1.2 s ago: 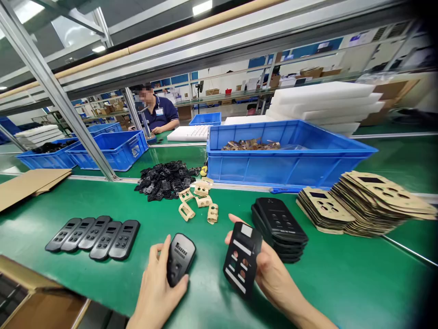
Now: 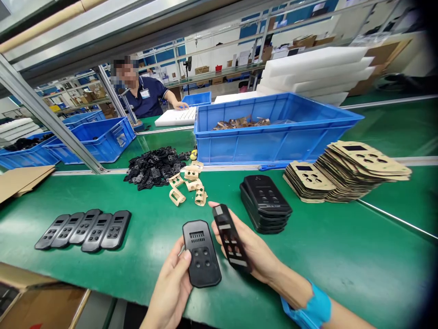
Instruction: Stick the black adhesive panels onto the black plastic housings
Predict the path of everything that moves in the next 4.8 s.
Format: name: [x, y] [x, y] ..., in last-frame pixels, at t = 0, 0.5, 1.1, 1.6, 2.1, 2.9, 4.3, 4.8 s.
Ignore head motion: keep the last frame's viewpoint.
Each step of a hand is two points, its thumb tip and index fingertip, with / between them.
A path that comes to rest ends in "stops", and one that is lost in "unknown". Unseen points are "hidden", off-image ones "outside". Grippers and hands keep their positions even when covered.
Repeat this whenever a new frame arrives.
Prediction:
black adhesive panel: [230, 238] [206, 254] [205, 255] [204, 256] [204, 247] hidden hidden hidden
black plastic housing: [201, 253] [206, 256] [206, 256] [206, 256] [210, 252] hidden hidden hidden
left hand: [191, 251]/[188, 233] [191, 250]/[190, 233] [199, 257]/[191, 233] [226, 286]/[194, 230] [208, 249]/[189, 222] [270, 192]/[276, 187] unknown
right hand: [224, 216]/[211, 205] [208, 236]/[200, 222] [208, 239]/[201, 217] [205, 240]/[201, 229] [211, 236]/[206, 214] unknown

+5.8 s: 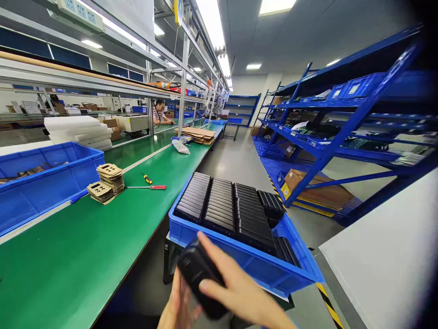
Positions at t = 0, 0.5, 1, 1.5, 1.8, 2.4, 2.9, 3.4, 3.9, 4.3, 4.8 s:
stack of black housings with panels: [203, 277] [282, 238] hidden hidden hidden hidden hidden hidden hidden hidden hidden
black adhesive panel: hidden hidden hidden [90, 198] [34, 259] [15, 285] [15, 286] [1, 290] [57, 227] [43, 247] [53, 245]
tan backing paper: hidden hidden hidden hidden hidden hidden hidden outside [3, 238] stops
left hand: [170, 286]/[186, 265] [175, 287]/[189, 275] [110, 314]/[121, 286] [2, 304]/[20, 288] outside/[0, 287] outside outside outside outside unknown
right hand: [206, 279]/[204, 232] [269, 227]/[279, 224] [142, 222]/[140, 212] [91, 195]/[84, 197] [37, 231]/[38, 232] [69, 197]/[71, 194] [33, 298]/outside outside [63, 208]/[58, 212] [48, 224]/[39, 232] [50, 220]/[36, 231]

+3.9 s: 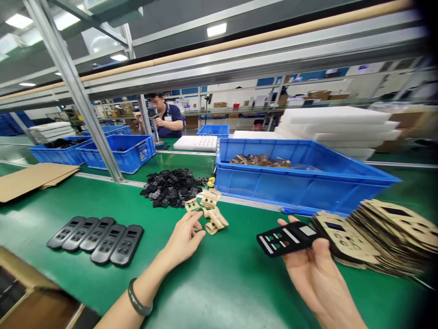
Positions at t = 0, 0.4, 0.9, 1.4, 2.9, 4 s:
black adhesive panel: [287, 239] [273, 252] [288, 266] [247, 260] [264, 258] [237, 268]
black plastic housing: [127, 245] [143, 247] [231, 255] [231, 263] [231, 257] [236, 264]
left hand: [201, 230]/[202, 212] [142, 258]/[148, 236] [232, 256]/[228, 230] [226, 248]/[235, 245] [226, 245]/[232, 243] [237, 263]/[239, 249]
right hand: [319, 233]/[291, 219] [303, 243]/[269, 225] [307, 240]/[272, 226] [253, 243]/[248, 233] [268, 240]/[264, 229] [243, 256]/[242, 237]

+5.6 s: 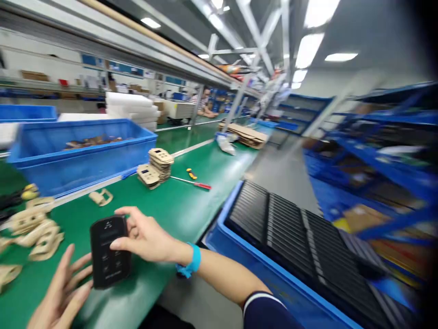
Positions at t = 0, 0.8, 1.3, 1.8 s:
tan backing paper: [101, 197] [101, 197] [101, 197] [65, 242]
pile of tan backing papers: [26, 228] [19, 236] [14, 241] [39, 230]

